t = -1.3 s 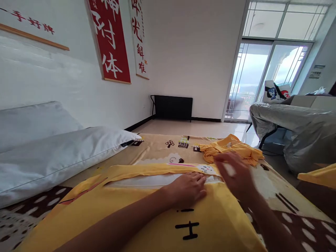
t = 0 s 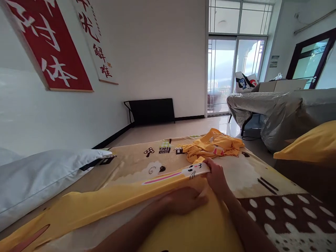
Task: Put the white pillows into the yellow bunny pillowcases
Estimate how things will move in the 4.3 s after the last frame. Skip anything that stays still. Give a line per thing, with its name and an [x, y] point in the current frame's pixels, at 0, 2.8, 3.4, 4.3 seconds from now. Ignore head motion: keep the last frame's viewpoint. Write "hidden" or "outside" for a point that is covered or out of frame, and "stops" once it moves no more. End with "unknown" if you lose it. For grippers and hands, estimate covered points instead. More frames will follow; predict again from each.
white pillow: [113, 223] hidden [108, 234] [108, 233]

